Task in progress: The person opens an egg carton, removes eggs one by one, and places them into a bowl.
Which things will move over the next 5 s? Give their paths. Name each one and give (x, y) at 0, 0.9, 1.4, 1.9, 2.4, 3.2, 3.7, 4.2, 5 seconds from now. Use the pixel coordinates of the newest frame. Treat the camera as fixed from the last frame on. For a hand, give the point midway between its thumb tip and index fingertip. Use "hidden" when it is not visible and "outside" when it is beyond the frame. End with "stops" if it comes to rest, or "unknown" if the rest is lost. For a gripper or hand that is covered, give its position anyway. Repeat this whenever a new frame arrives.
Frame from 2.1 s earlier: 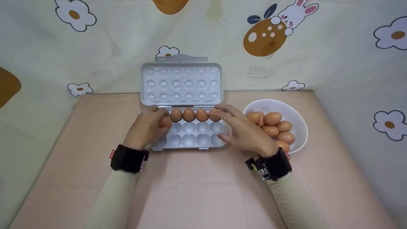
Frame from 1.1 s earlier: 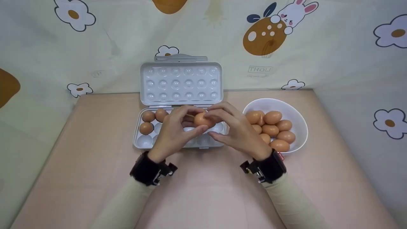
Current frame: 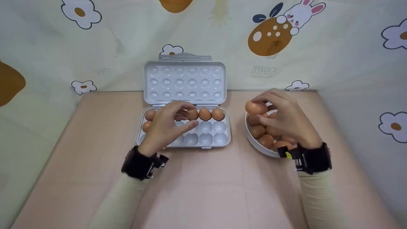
brown egg: (256, 107) (272, 107) (271, 109) stops
brown egg: (147, 127) (147, 127) (147, 127) hidden hidden hidden (151, 126) (151, 126) (184, 116)
left hand: (193, 118) (195, 120) (193, 119) (184, 115) (175, 116) (155, 122) (148, 127) (148, 129) (183, 119)
right hand: (251, 112) (270, 111) (270, 114) (264, 106) (245, 108) (221, 118) (216, 124) (216, 125) (218, 119)

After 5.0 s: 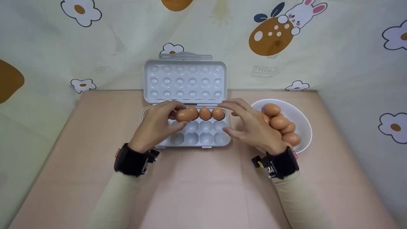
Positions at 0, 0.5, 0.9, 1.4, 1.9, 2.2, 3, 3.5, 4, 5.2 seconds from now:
brown egg: (184, 116) (204, 119) (211, 122) (215, 122) (256, 106) (270, 104) (263, 108) (262, 109) stops
left hand: (183, 118) (204, 120) (210, 123) (211, 123) (210, 125) (210, 128) (209, 128) (208, 128) (208, 128) (215, 125)
right hand: (218, 119) (213, 124) (210, 126) (214, 125) (255, 111) (270, 107) (261, 110) unknown

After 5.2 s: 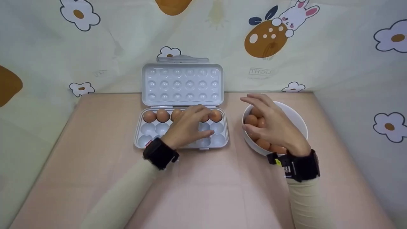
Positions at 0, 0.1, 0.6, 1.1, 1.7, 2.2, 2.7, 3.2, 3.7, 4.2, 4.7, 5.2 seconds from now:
brown egg: (216, 116) (216, 116) (217, 116) (217, 116) (227, 105) (233, 110) (234, 115) (241, 114) (262, 115) (258, 123) (254, 125) (253, 126)
left hand: (212, 126) (214, 124) (216, 119) (218, 117) (228, 106) (232, 110) (233, 115) (232, 114) (215, 111) (209, 109) (204, 111) (203, 115)
right hand: (240, 115) (240, 116) (241, 116) (241, 116) (245, 112) (240, 115) (234, 118) (239, 117) (257, 119) (254, 129) (250, 131) (251, 128)

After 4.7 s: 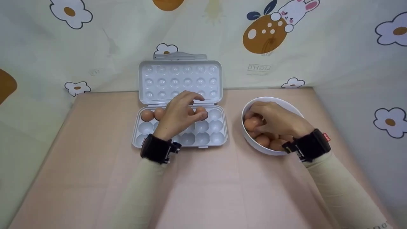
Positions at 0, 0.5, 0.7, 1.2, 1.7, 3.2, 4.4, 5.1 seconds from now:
brown egg: (201, 113) (201, 113) (201, 113) (202, 114) (202, 113) (228, 113) (270, 110) (265, 117)
left hand: (203, 109) (201, 113) (202, 114) (203, 116) (203, 114) (227, 115) (208, 115) (202, 113)
right hand: (249, 129) (251, 126) (250, 123) (245, 125) (244, 126) (229, 119) (271, 114) (262, 121)

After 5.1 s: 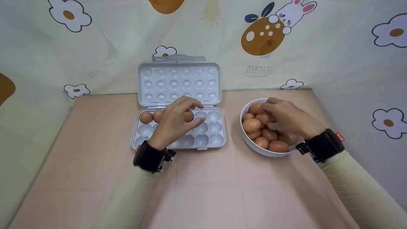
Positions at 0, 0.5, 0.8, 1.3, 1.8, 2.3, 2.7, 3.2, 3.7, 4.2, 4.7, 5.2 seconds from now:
brown egg: (188, 116) (188, 116) (188, 116) (188, 116) (188, 116) (188, 115) (188, 115) (189, 115) (207, 106) (222, 113) (225, 118) (231, 116)
left hand: (200, 115) (198, 114) (195, 113) (191, 113) (189, 114) (188, 116) (188, 117) (187, 116) (207, 109) (221, 114) (223, 118) (220, 117)
right hand: (261, 122) (254, 123) (250, 120) (257, 122) (251, 113) (228, 118) (225, 121) (227, 120) (228, 116) (227, 118) (223, 122) (230, 121)

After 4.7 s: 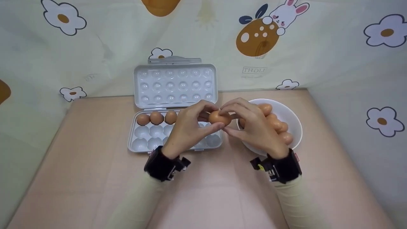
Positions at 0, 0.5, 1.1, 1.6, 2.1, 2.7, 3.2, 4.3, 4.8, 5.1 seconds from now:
brown egg: (220, 118) (226, 117) (261, 117) (269, 131) (265, 134) (267, 134) hidden hidden hidden hidden
left hand: (219, 119) (216, 117) (194, 111) (193, 112) (193, 112) (190, 110) (184, 110) (172, 117) (171, 118) (175, 115)
right hand: (219, 123) (226, 121) (260, 120) (267, 134) (259, 133) (262, 135) (242, 120) (222, 125) stops

